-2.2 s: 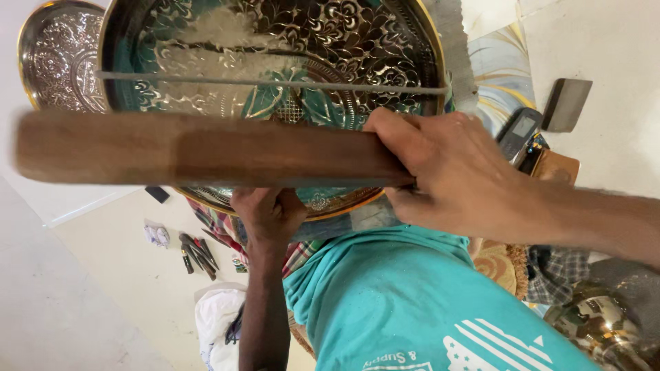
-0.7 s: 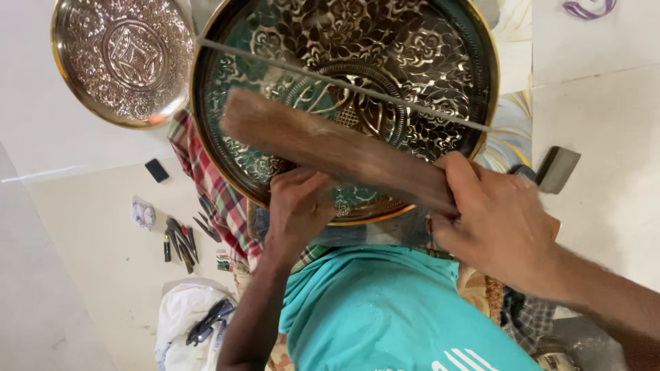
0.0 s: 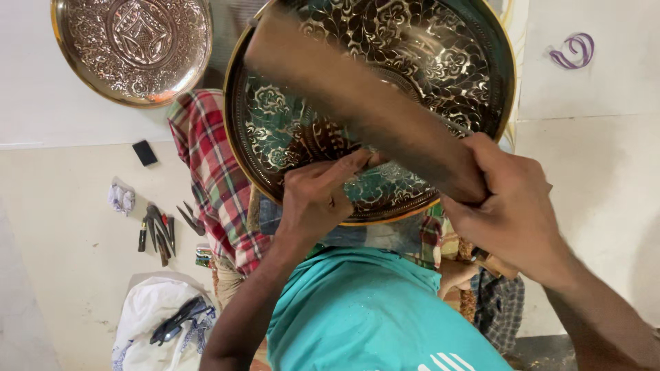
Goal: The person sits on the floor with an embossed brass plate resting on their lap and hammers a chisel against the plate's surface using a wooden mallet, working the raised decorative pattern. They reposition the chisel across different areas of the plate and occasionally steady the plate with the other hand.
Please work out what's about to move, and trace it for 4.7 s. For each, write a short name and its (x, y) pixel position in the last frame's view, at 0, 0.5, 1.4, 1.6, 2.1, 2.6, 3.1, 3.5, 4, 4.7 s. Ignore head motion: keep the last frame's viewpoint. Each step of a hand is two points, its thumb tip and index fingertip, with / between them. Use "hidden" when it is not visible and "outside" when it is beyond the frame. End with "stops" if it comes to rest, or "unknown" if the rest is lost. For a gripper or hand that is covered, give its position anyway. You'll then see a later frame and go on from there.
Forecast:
long wooden mallet stick: (369, 111) (483, 159) (507, 107) (540, 104) (456, 136) (448, 148) (545, 158) (500, 167) (543, 160) (489, 168)
small metal chisel: (369, 161) (378, 143) (412, 154) (412, 157) (405, 165) (404, 169) (409, 177) (411, 181) (410, 174) (360, 153)
left hand: (335, 185)/(362, 152) (359, 165)/(383, 134) (358, 165)/(414, 143) (361, 166)/(415, 146) (379, 183)/(409, 157) (355, 173)/(410, 157) (354, 179)/(410, 156) (357, 181)/(416, 161) (351, 185)/(409, 157) (366, 185)/(361, 146)
right hand: (442, 189)/(461, 161) (414, 240)/(433, 224) (458, 206)/(479, 191) (458, 205)/(479, 192) (442, 213)/(461, 196) (437, 218)/(456, 205) (436, 220)/(460, 207) (433, 224)/(458, 209) (439, 217)/(463, 210) (422, 236)/(438, 224)

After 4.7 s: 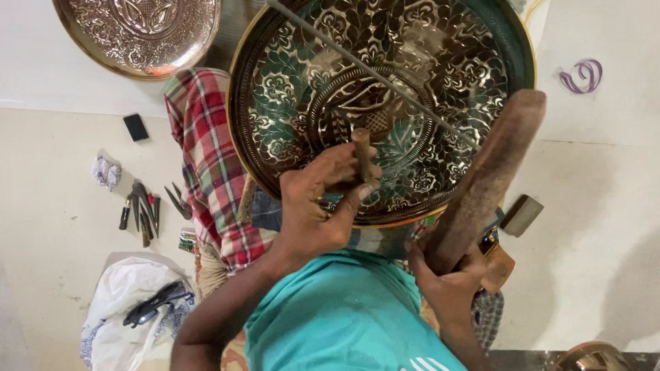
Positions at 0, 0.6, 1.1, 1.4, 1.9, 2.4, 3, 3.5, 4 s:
long wooden mallet stick: (487, 183) (365, 123) (364, 172) (339, 164) (327, 142) (340, 149) (356, 168) (340, 96) (445, 136)
small metal chisel: (362, 155) (352, 185) (341, 198) (339, 199) (343, 199) (351, 195) (347, 200) (354, 184) (352, 171)
left hand: (364, 187)/(364, 147) (336, 194)/(357, 179) (337, 191)/(345, 188) (331, 195)/(343, 184) (333, 193)/(344, 188) (338, 194)/(348, 192) (336, 201)/(350, 182) (334, 196)/(351, 171) (360, 187)/(370, 167)
right hand: (412, 244)/(430, 233) (425, 228)/(444, 189) (453, 228)/(452, 178) (452, 228)/(451, 178) (459, 229)/(455, 188) (451, 227)/(449, 180) (458, 236)/(458, 190) (454, 220)/(465, 177) (409, 234)/(429, 219)

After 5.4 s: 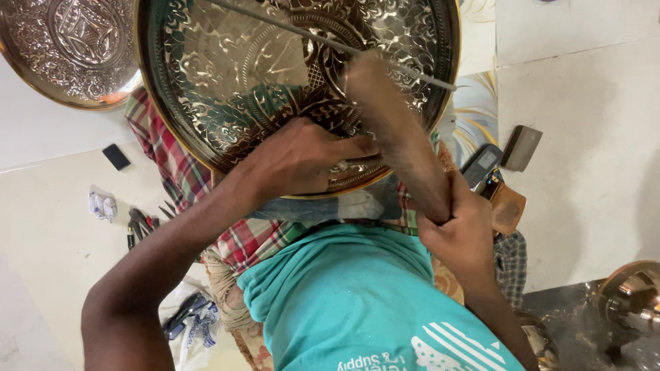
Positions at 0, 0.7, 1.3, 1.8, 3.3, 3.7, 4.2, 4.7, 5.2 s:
long wooden mallet stick: (400, 139) (454, 153) (462, 169) (438, 164) (463, 153) (544, 173) (436, 142) (413, 132) (465, 134)
small metal chisel: (366, 158) (376, 165) (382, 170) (379, 175) (382, 162) (382, 163) (376, 155) (373, 160) (378, 161)
left hand: (341, 171)/(377, 147) (335, 170)/(378, 151) (330, 169)/(384, 158) (331, 166)/(385, 163) (352, 175)/(382, 151) (348, 170)/(383, 152) (345, 173)/(380, 143) (331, 171)/(375, 152) (337, 173)/(377, 153)
right hand: (419, 201)/(431, 184) (406, 207)/(417, 189) (406, 212)/(418, 204) (406, 213)/(418, 206) (406, 213)/(419, 203) (420, 201)/(431, 196) (413, 210)/(427, 190) (432, 197)/(449, 180) (422, 195)/(434, 187)

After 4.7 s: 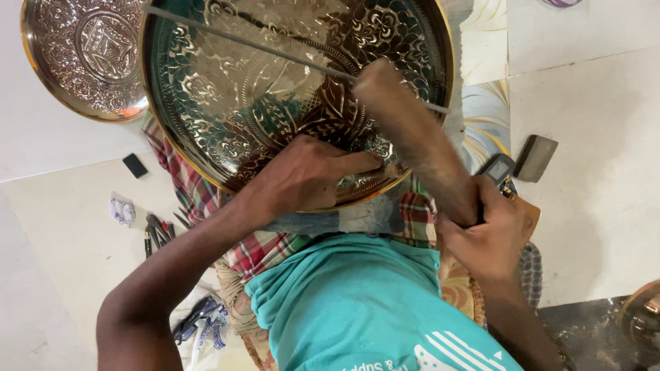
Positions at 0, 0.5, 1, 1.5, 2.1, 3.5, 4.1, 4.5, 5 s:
long wooden mallet stick: (421, 142) (473, 145) (444, 155) (454, 151) (482, 158) (337, 140) (319, 134) (320, 134) (304, 114)
small metal chisel: (377, 171) (383, 172) (385, 175) (386, 178) (389, 179) (316, 166) (316, 166) (317, 166) (325, 158)
left hand: (336, 181)/(380, 164) (342, 184)/(381, 165) (340, 184)/(382, 166) (341, 184)/(382, 165) (342, 183)/(388, 164) (305, 157)/(320, 148) (306, 158)/(316, 156) (306, 156)/(318, 155) (306, 158)/(322, 146)
right hand: (440, 208)/(457, 191) (428, 207)/(440, 198) (425, 215)/(436, 200) (427, 210)/(437, 204) (425, 206)/(438, 200) (433, 179)/(437, 133) (421, 176)/(426, 132) (430, 180)/(433, 136) (420, 178)/(422, 125)

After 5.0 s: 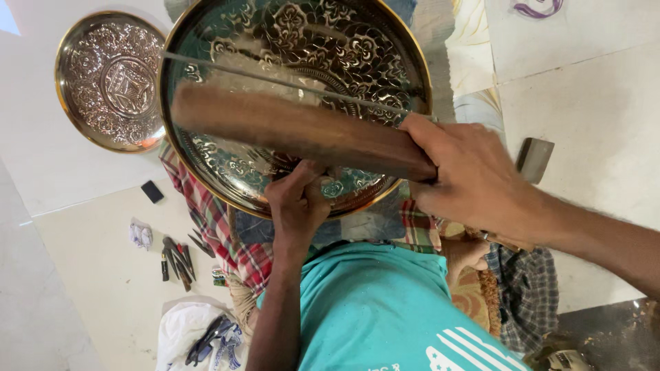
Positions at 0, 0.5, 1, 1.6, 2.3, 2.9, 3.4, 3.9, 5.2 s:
long wooden mallet stick: (304, 132) (314, 110) (312, 136) (420, 127) (369, 99) (368, 116) (365, 134) (370, 150) (410, 155)
small metal chisel: (327, 172) (332, 161) (329, 170) (339, 160) (341, 164) (345, 164) (346, 169) (343, 172) (353, 153)
left hand: (310, 173)/(323, 161) (312, 174)/(329, 154) (319, 171)/(330, 166) (312, 174)/(343, 149) (309, 175)/(341, 152) (310, 181)/(342, 153) (314, 183)/(346, 160) (324, 190)/(349, 160) (331, 173)/(360, 145)
right hand: (417, 184)/(414, 135) (414, 182)/(411, 137) (423, 180)/(418, 137) (382, 221)/(397, 202) (420, 196)/(427, 162) (421, 212)/(427, 174) (417, 209)/(426, 177) (422, 217)/(432, 188) (398, 229)/(411, 208)

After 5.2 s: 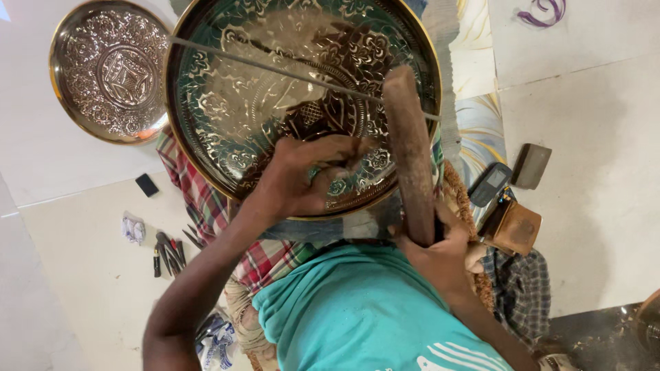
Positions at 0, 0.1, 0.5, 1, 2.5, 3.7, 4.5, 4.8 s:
long wooden mallet stick: (410, 157) (443, 177) (455, 156) (454, 122) (511, 131) (466, 164) (477, 140) (419, 141)
small metal chisel: (356, 151) (376, 155) (391, 162) (392, 155) (392, 161) (381, 165) (376, 168) (370, 168)
left hand: (332, 171)/(363, 143) (341, 178)/(373, 145) (337, 175)/(392, 148) (354, 162)/(397, 145) (341, 157)/(399, 155) (328, 172)/(383, 157) (325, 174)/(382, 161) (322, 170)/(374, 160)
right hand: (396, 230)/(409, 209) (401, 235)/(415, 219) (424, 222)/(442, 201) (437, 204)/(455, 194) (422, 204)/(438, 196) (415, 210)/(427, 192) (419, 209)/(432, 200) (420, 207)/(433, 188)

